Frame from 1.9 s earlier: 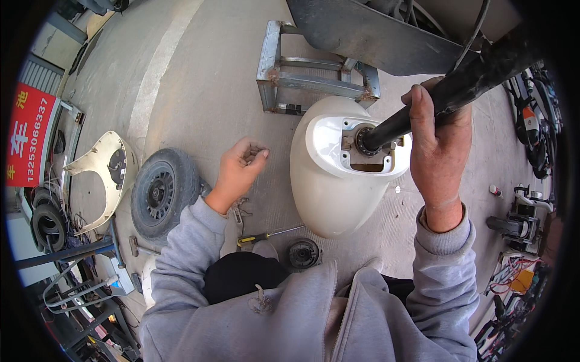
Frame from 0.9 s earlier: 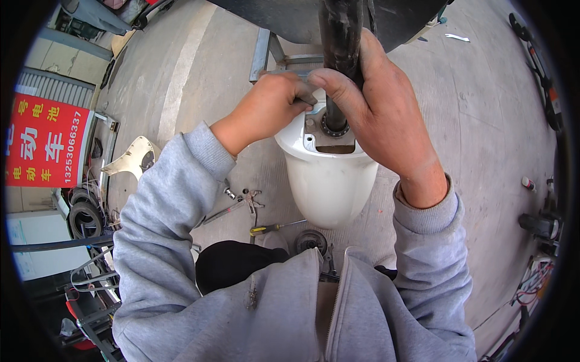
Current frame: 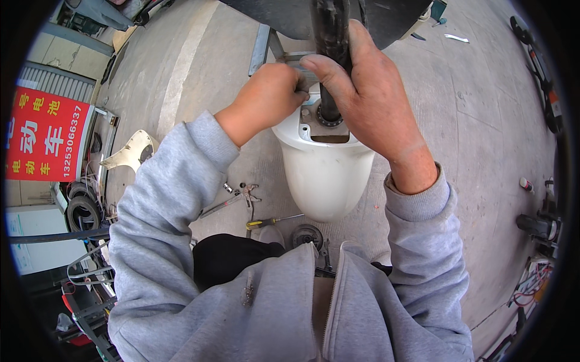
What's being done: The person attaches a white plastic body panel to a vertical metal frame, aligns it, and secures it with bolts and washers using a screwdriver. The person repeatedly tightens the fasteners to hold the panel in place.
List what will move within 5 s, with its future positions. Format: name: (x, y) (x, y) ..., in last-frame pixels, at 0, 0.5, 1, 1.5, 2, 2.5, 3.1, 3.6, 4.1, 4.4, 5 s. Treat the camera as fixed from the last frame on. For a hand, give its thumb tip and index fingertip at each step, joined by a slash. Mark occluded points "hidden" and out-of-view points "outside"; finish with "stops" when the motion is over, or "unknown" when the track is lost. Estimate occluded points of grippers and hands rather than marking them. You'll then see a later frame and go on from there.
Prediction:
right hand: (306, 60)/(330, 44) (304, 60)/(335, 46) (303, 61)/(334, 46) (303, 60)/(332, 47) (304, 58)/(332, 45) (303, 58)/(332, 45) (304, 57)/(331, 43) (304, 59)/(333, 46) (309, 60)/(329, 38) (318, 51)/(328, 25) (406, 51)/(401, 39)

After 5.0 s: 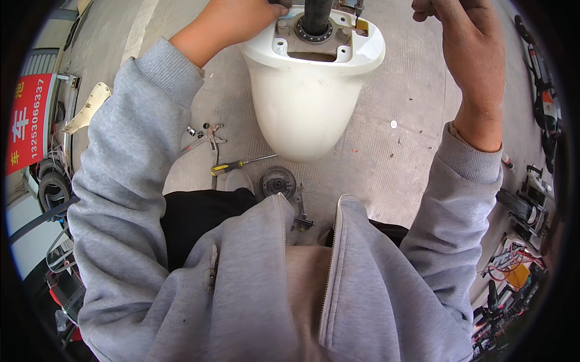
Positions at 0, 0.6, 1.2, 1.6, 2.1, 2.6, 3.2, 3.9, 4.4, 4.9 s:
small hex bolt with washer: hidden hidden (394, 137) (400, 38) (347, 23) (351, 24) (354, 20) hidden hidden hidden
left hand: (276, 10)/(279, 5) (246, 6)/(246, 3) (264, 13)/(270, 2) outside outside outside outside outside outside outside
right hand: outside (406, 153)/(406, 149) (394, 139)/(394, 137) (405, 46)/(401, 35) (356, 24)/(348, 17) (363, 26)/(353, 22) (359, 22)/(356, 18) (358, 22)/(358, 19) (362, 22)/(360, 18) (360, 23)/(354, 14)

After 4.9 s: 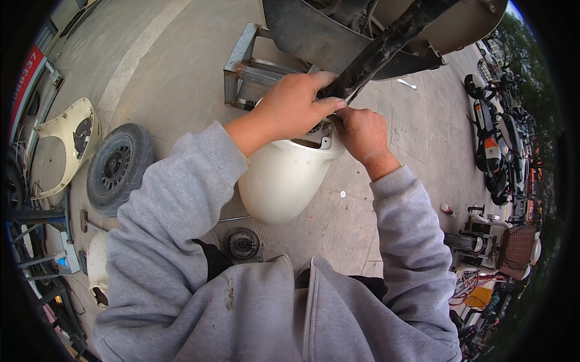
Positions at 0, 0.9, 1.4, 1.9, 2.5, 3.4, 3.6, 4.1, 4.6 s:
left hand: (338, 105)/(334, 87) (338, 101)/(333, 82) (342, 95)/(342, 85) (344, 95)/(343, 87) (343, 94)/(341, 83) (312, 86)/(299, 70) (267, 90)/(256, 78) (195, 200)/(191, 190) (215, 255)/(215, 247)
right hand: (336, 118)/(333, 110) (336, 115)/(333, 107) (333, 111)/(338, 109) (336, 110)/(339, 107) (333, 110)/(335, 107) (376, 178)/(375, 179) (367, 158)/(365, 157) (334, 174)/(334, 174) (331, 177)/(331, 178)

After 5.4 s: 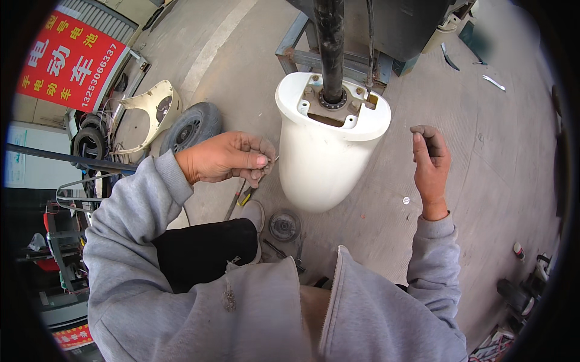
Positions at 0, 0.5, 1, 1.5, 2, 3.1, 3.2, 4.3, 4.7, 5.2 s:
small hex bolt with washer: (271, 161) (338, 173) (367, 122) (359, 122) (360, 121) (359, 121) (360, 121) (361, 124) (360, 121) (354, 119)
small hex bolt with washer: hidden hidden hidden (265, 113) (262, 112) (270, 100) (269, 99) (273, 96) (291, 87) (308, 104)
left hand: (263, 160)/(271, 162) (336, 159)/(344, 175) (276, 91)/(293, 101) (269, 86)/(288, 94) (265, 83)/(284, 91) (266, 103)/(286, 91) (266, 102)/(287, 91) (267, 93)/(290, 90) (289, 88)/(300, 83) (301, 105)/(305, 98)
right hand: (412, 141)/(410, 134) (337, 184)/(337, 159) (371, 130)/(371, 119) (365, 130)/(363, 125) (365, 126)/(367, 123) (362, 128)/(366, 122) (362, 127)/(367, 121) (363, 129)/(368, 124) (363, 127)/(367, 121) (358, 124)/(363, 120)

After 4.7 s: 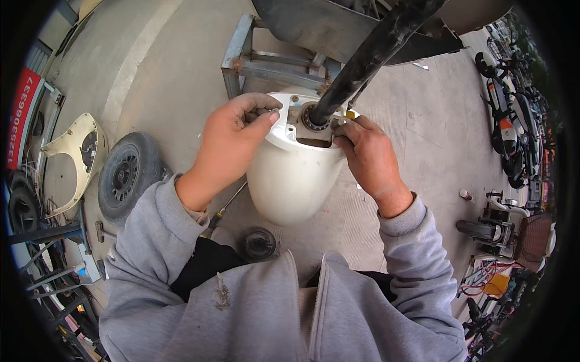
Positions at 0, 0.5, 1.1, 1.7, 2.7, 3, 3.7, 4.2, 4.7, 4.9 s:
small hex bolt with washer: (273, 111) (282, 125) (277, 123) (277, 123) (277, 123) (278, 122) (279, 123) (273, 121) stops
left hand: (274, 114)/(279, 105) (277, 127)/(278, 119) (274, 125)/(270, 120) (274, 126)/(271, 117) (274, 125)/(275, 116) (273, 125)/(273, 117) (274, 126)/(274, 117) (271, 124)/(266, 118) stops
right hand: (339, 141)/(341, 134) (334, 138)/(338, 134) (328, 137)/(333, 132) (335, 137)/(332, 131) (327, 134)/(330, 128) (327, 134)/(330, 127) unknown

